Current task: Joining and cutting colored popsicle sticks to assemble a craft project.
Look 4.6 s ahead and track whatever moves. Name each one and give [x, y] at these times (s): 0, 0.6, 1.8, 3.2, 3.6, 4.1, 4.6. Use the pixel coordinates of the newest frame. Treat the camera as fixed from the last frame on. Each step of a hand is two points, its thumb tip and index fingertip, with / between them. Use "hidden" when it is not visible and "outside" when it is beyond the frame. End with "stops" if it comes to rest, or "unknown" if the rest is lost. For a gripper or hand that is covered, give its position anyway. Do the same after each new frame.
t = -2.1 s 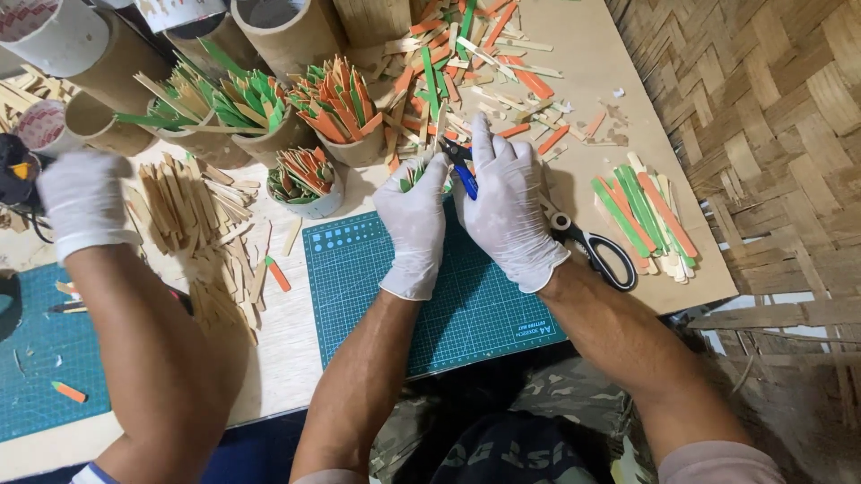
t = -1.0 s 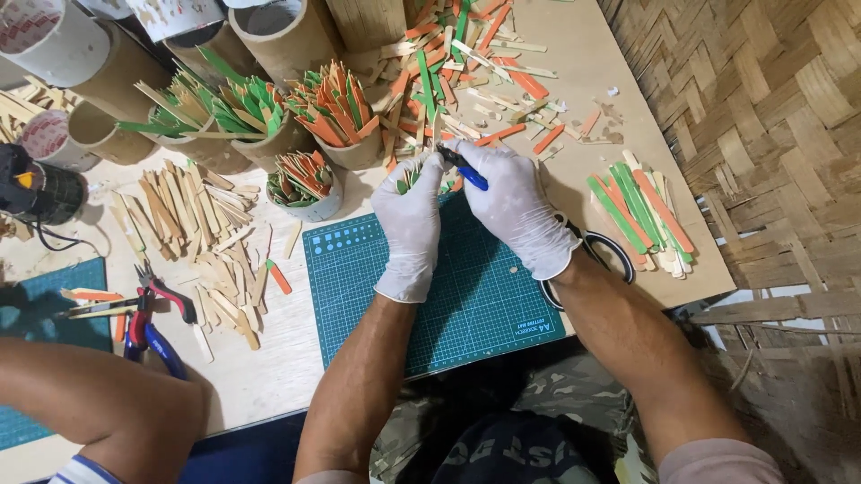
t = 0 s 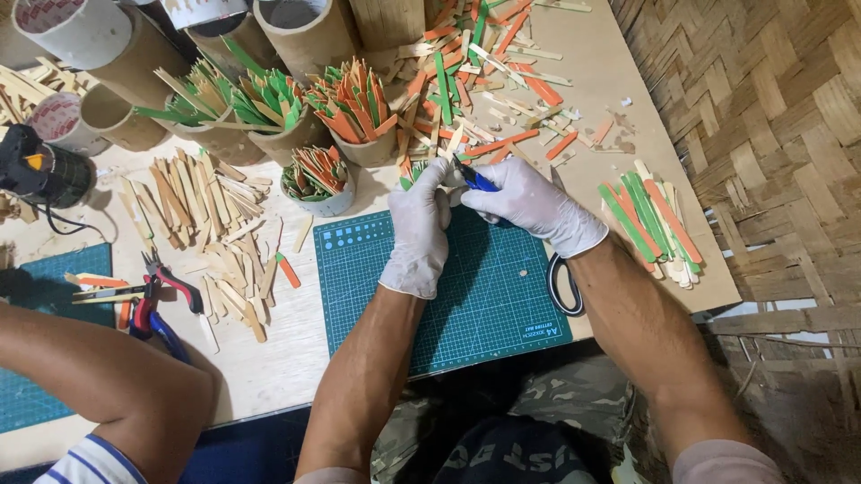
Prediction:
blue-handled cutters: [474, 177] [467, 167] [473, 169] [470, 223] [479, 243] stops
bundle of short colored stick pieces: [413, 175] [409, 171] [422, 175] [387, 169] [455, 203] [458, 198] [367, 169]
plain wooden stick piece: [453, 142] [438, 124] [454, 129] [416, 123] [488, 170] hidden hidden
left hand: [442, 168]/[436, 181] [445, 150]/[433, 158] [453, 153]/[453, 156] [413, 145]/[409, 153] [479, 177]/[472, 188] [458, 156]/[474, 172] [391, 148]/[388, 155]
right hand: [460, 203]/[480, 214] [469, 177]/[473, 124] [469, 173]/[461, 162] [463, 232]/[475, 228] [493, 158]/[488, 153] [479, 173]/[485, 147] [436, 112]/[431, 103]

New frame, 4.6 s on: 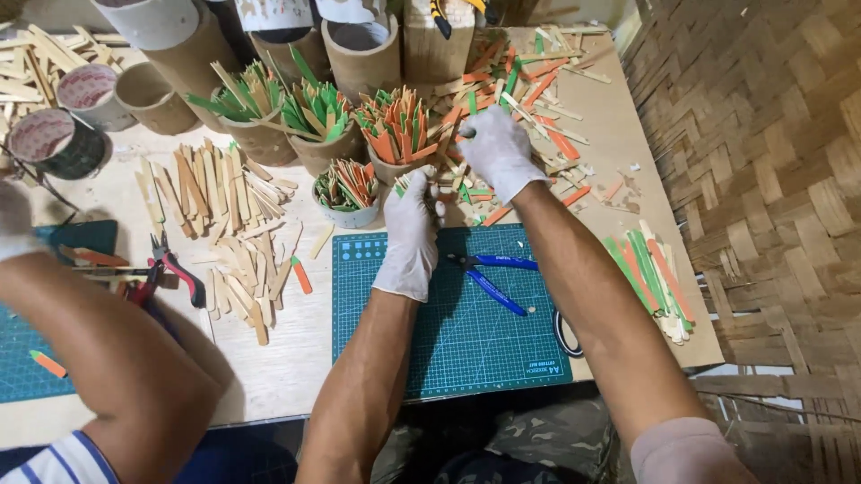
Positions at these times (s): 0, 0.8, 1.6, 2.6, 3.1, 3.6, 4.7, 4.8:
bundle of short colored stick pieces: [402, 187] [436, 189] [418, 181] [425, 186] [451, 186] [443, 187] [442, 191] [427, 185]
left hand: [428, 170]/[425, 177] [453, 184]/[461, 192] [433, 171]/[438, 185] [446, 175]/[446, 182] [490, 186]/[472, 166] [470, 179]/[469, 188] [455, 172]/[464, 185] [441, 166]/[447, 180]
right hand: [464, 143]/[460, 134] [548, 107]/[543, 103] [478, 117]/[476, 122] [500, 161]/[495, 151] [496, 176]/[492, 173] [521, 161]/[526, 142] [470, 206]/[465, 199] [473, 202]/[464, 200]

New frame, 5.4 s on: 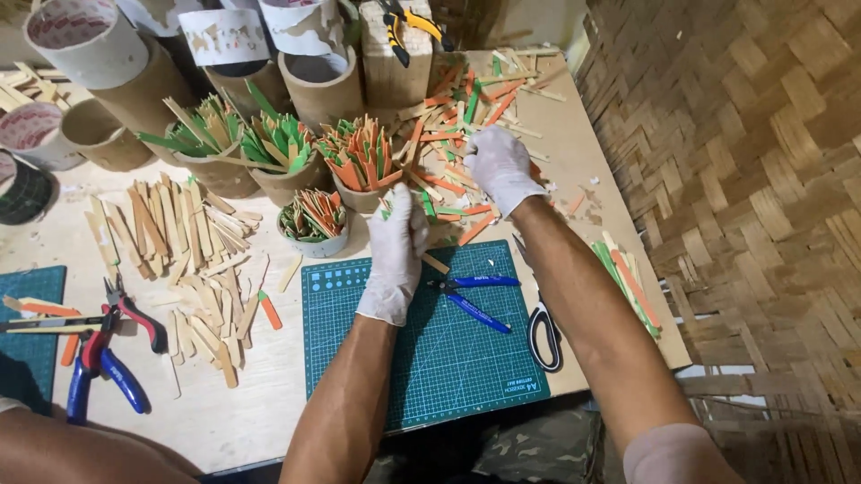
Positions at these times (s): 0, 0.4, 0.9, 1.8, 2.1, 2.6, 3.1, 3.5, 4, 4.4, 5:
bundle of short colored stick pieces: [386, 206] [411, 211] [390, 204] [391, 214] [392, 212] [414, 214] [430, 218] [401, 211] [427, 218] [413, 219] [445, 222]
short tan stick piece: hidden hidden hidden hidden hidden hidden hidden [470, 265] [466, 224] hidden hidden
left hand: [399, 181]/[407, 211] [439, 194]/[435, 184] [415, 193]/[417, 182] [401, 191]/[414, 207] [405, 192]/[415, 211] [438, 193]/[429, 211] [459, 216]/[449, 216] [430, 195]/[423, 205] [446, 200]/[446, 212] [418, 193]/[430, 212] [476, 217]/[460, 223]
right hand: [468, 157]/[465, 155] [468, 197]/[467, 192] [451, 265]/[448, 264] [469, 173]/[464, 171] [468, 162]/[463, 166] [492, 206]/[471, 200] [470, 211]/[467, 186] [483, 250]/[462, 246] [467, 239]/[474, 224] [439, 281]/[438, 250] [471, 256]/[477, 227]

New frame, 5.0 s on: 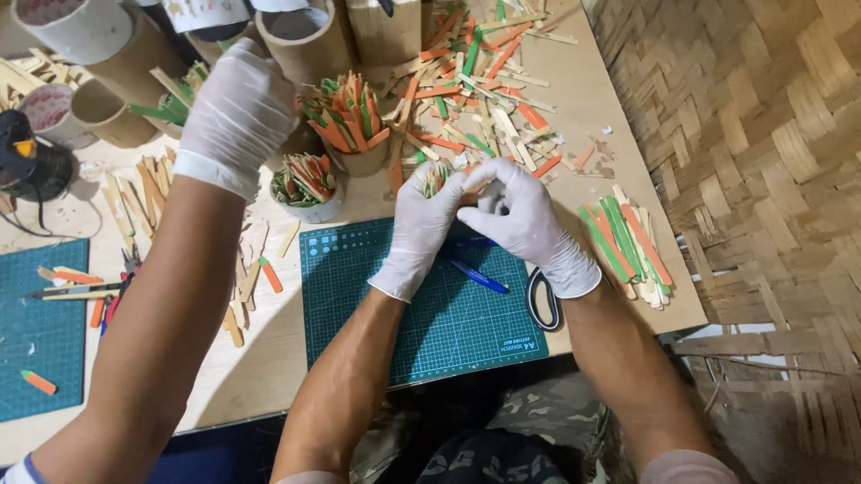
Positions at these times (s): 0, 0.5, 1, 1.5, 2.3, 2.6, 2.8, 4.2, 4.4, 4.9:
bundle of short colored stick pieces: [436, 180] [456, 207] [466, 213] [470, 198] [449, 207] [425, 203] [428, 198] [306, 189] stops
left hand: [468, 173]/[452, 181] [485, 209]/[461, 171] [494, 236]/[423, 148] [495, 222]/[459, 156] [414, 179]/[427, 178] [375, 198]/[373, 179] [349, 233]/[286, 186] [310, 215]/[285, 176] stops
right hand: [464, 215]/[469, 184] [455, 216]/[441, 183] [460, 229]/[457, 210] [480, 181]/[485, 177] [425, 223]/[420, 199] [421, 207]/[413, 195] [413, 200]/[412, 184] [319, 205]/[314, 184] [320, 211]/[315, 186] [311, 227]/[292, 183]

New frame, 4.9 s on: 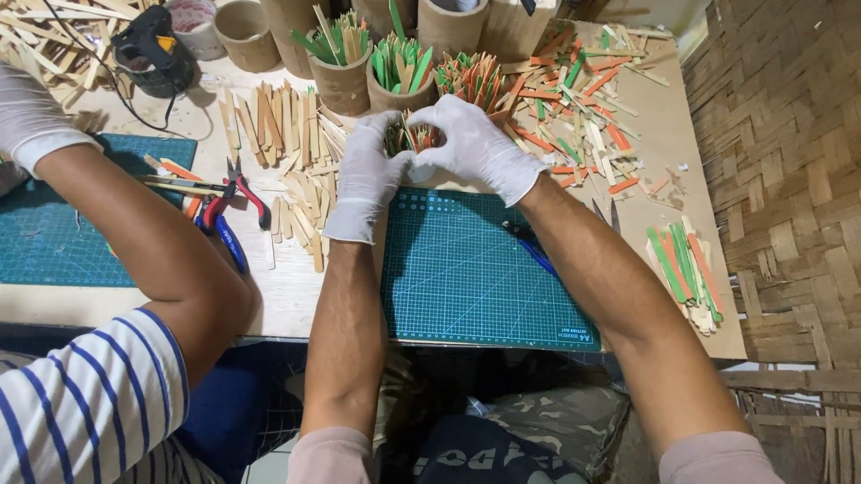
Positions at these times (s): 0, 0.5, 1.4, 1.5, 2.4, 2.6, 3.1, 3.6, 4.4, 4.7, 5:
short pointed green stick piece: hidden hidden hidden hidden hidden [417, 134] [450, 127] [484, 154] [484, 132] [479, 136] [469, 145]
left hand: [413, 158]/[401, 115] [420, 165]/[394, 94] [395, 130]/[385, 83] [389, 123]/[378, 77] [405, 137]/[404, 118] [415, 146]/[423, 135] [449, 138]/[448, 126] [483, 160]/[482, 136] [488, 143]/[484, 124] [465, 136]/[465, 141] [461, 140]/[464, 144]
right hand: [414, 170]/[409, 126] [450, 154]/[417, 117] [456, 177]/[463, 167] [455, 178]/[460, 172] [426, 141]/[414, 137] [424, 129]/[415, 128] [459, 132]/[458, 128] [492, 141]/[482, 141] [488, 134]/[485, 147] [486, 140]/[489, 140] [475, 143]/[478, 147]

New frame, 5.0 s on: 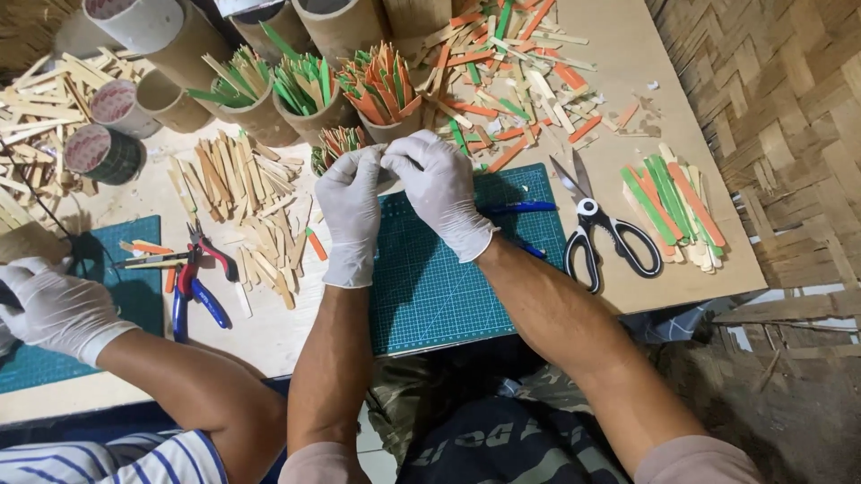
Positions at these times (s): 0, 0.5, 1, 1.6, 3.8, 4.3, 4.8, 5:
green popsicle stick: hidden hidden hidden hidden [510, 12] [482, 23] [453, 35] [461, 28]
left hand: [376, 152]/[381, 154] [373, 152]/[382, 153] [355, 150]/[361, 156] [326, 162]/[320, 163] unknown
right hand: [382, 154]/[386, 158] [400, 140]/[398, 151] [379, 169]/[378, 151] [391, 159]/[386, 144] [442, 97]/[433, 47] [448, 54]/[443, 52] [440, 16]/[434, 4] outside

